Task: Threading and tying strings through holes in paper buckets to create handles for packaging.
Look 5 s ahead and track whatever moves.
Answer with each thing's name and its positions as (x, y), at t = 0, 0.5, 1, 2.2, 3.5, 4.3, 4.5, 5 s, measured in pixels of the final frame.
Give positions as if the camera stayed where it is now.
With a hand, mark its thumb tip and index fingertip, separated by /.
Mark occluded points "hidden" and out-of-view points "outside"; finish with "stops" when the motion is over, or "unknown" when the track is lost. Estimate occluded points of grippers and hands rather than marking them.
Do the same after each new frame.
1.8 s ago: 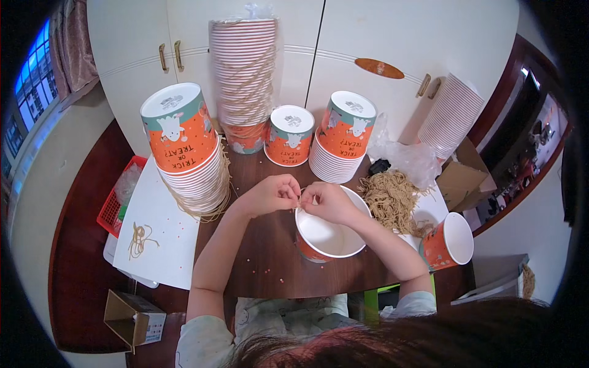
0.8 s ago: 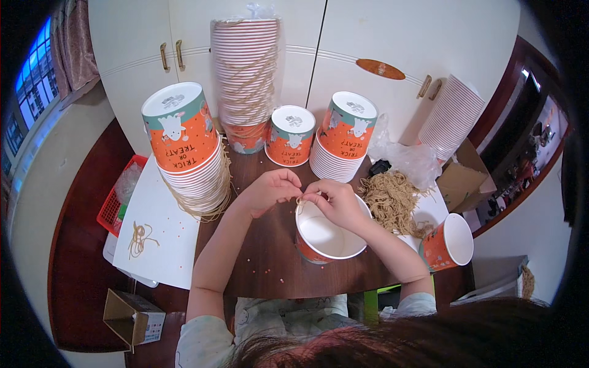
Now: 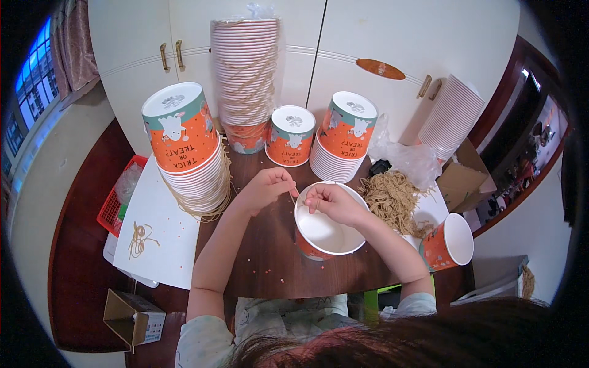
orange Halloween paper bucket: (329, 224) (330, 225) (332, 224) (327, 227) (327, 198) (313, 199) (314, 199) (319, 202)
tan twine string: (295, 201) (290, 205) (294, 246) (273, 265) (347, 253) (295, 207) (288, 207) (291, 213)
left hand: (294, 185)/(294, 187) (293, 188)/(292, 190) (285, 199)/(284, 198) (285, 230)/(285, 234) (294, 187)/(287, 182) (280, 205)/(276, 191) (280, 207)/(277, 199) (288, 219)/(286, 212)
right hand: (306, 202)/(305, 204) (306, 212)/(310, 214) (293, 288)/(284, 277) (265, 326)/(263, 321) (382, 228)/(375, 219) (290, 208)/(289, 203) (291, 210)/(290, 205) (294, 213)/(296, 211)

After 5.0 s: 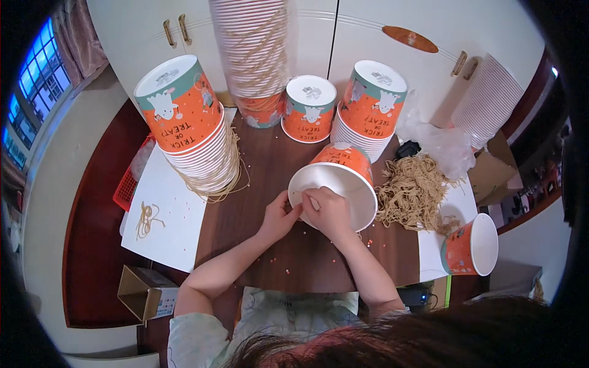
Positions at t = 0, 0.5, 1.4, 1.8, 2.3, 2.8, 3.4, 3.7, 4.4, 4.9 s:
orange Halloween paper bucket: (335, 187) (334, 187) (344, 190) (349, 183) (344, 188) (340, 186) stops
tan twine string: (303, 198) (301, 201) (301, 202) (308, 196) (322, 203) (335, 196) (331, 193) (332, 204) (319, 191) (319, 195)
left hand: (300, 203)/(299, 194) (300, 204)/(298, 194) (295, 203)/(300, 195) (304, 196)/(304, 196) (308, 178)/(311, 182) (320, 189)/(326, 182) (329, 194)/(331, 195) (324, 186)/(323, 184) (317, 195)/(316, 169) (310, 197)/(305, 188)
right hand: (306, 197)/(308, 195) (303, 201)/(304, 197) (306, 201)/(307, 198) (314, 197)/(314, 195) (337, 184)/(336, 178) (344, 181)/(338, 167) (339, 198)/(333, 191) (344, 203)/(343, 199) (319, 202)/(320, 182) (325, 195)/(329, 182)

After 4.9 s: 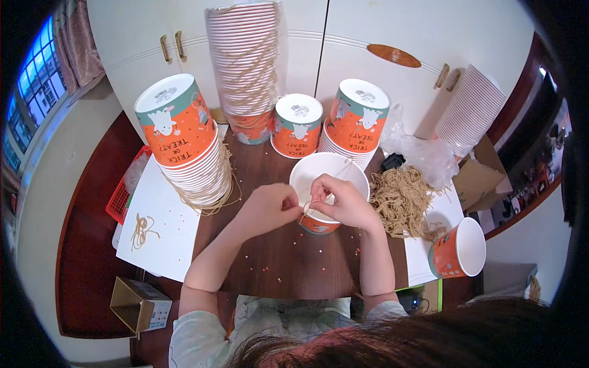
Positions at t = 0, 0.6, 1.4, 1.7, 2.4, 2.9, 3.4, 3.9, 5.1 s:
tan twine string: (307, 207) (309, 205) (309, 206) (306, 198) (301, 196) (303, 196) (304, 198) (303, 198) (310, 195)
left hand: (299, 208)/(294, 201) (301, 204)/(305, 197) (303, 204)/(304, 201) (301, 196)/(303, 195) (297, 198)/(299, 192) (299, 193)/(297, 192) (300, 200)/(301, 197) (300, 196)/(299, 196) (306, 202)/(303, 188)
right hand: (313, 206)/(316, 195) (313, 209)/(316, 197) (313, 208)/(316, 198) (314, 203)/(316, 194) (307, 194)/(309, 191) (306, 195)/(307, 193) (309, 192)/(309, 191) (308, 195)/(307, 194) (314, 190)/(313, 191)

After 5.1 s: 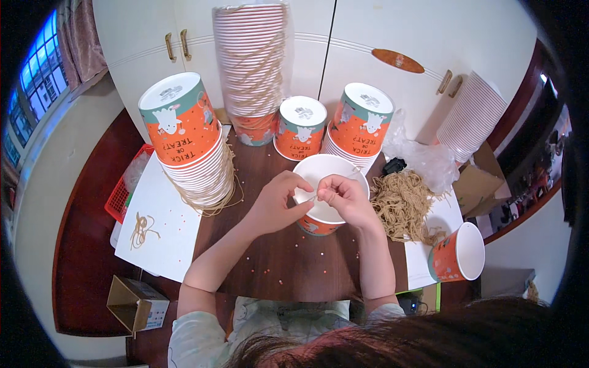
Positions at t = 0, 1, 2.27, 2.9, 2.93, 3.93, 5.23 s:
orange Halloween paper bucket: (329, 195) (329, 199) (326, 202) (326, 202) (326, 202) (320, 195) (173, 91)
tan twine string: (314, 198) (320, 210) (292, 229) (289, 239) (289, 238) (278, 252) (176, 150)
left hand: (310, 204)/(307, 191) (302, 213)/(300, 208) (291, 237)/(293, 234) (287, 228)/(293, 229) (288, 227)/(293, 229) (277, 188)/(270, 195) (137, 134)/(122, 118)
right hand: (318, 192)/(318, 194) (334, 221)/(334, 209) (295, 261)/(293, 260) (296, 266)/(294, 266) (295, 267)/(294, 267) (291, 287)/(279, 279) (214, 165)/(206, 158)

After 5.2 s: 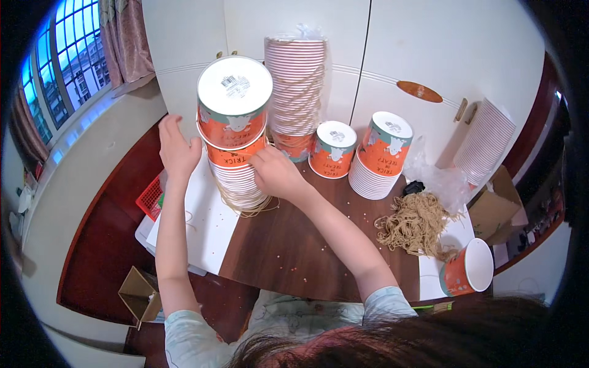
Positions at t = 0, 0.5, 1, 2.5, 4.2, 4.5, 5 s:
orange Halloween paper bucket: (234, 104) (231, 107) (235, 126) stops
tan twine string: (230, 154) (233, 159) (240, 183) hidden hidden hidden hidden
orange Halloween paper bucket: (332, 150) (332, 150) (332, 150) (353, 181) (342, 211) stops
tan twine string: hidden hidden hidden hidden (392, 201) (380, 195) (370, 197)
left hand: (197, 134)/(185, 118) (236, 101)/(222, 88) (233, 117)/(225, 106) (318, 166)/(319, 153) (344, 205)/(348, 193) (362, 222)/(366, 207) (352, 209)/(351, 207)
right hand: (261, 171)/(256, 163) (256, 176)/(254, 173) (269, 193)/(265, 186) (396, 170)/(389, 174) (417, 183)/(412, 181) (397, 192)/(393, 190) (398, 177)/(390, 179)

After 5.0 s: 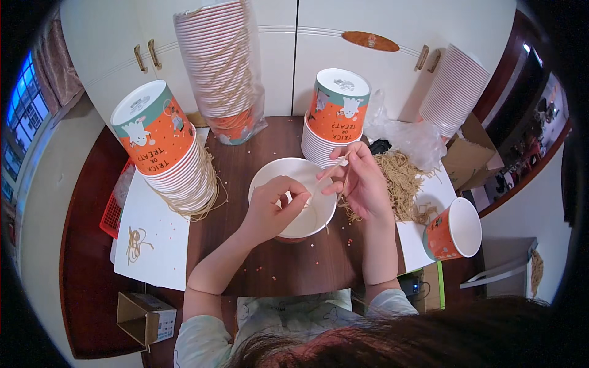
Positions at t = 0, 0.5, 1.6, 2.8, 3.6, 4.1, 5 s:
orange Halloween paper bucket: (293, 200) (293, 200) (293, 200) (293, 200) (300, 203) (321, 197) (322, 199)
tan twine string: (324, 179) (318, 174) (289, 203) (289, 211) (285, 215) (284, 188) (285, 189)
left hand: (305, 197)/(303, 194) (270, 175)/(269, 175) (286, 201)/(285, 193) (282, 189)/(284, 174) (265, 201)/(267, 185) (285, 199)/(284, 172) (287, 201)/(287, 174)
right hand: (357, 149)/(346, 153) (365, 164)/(366, 164) (292, 197)/(284, 170) (289, 191)/(287, 172) (292, 187)/(292, 184) stops

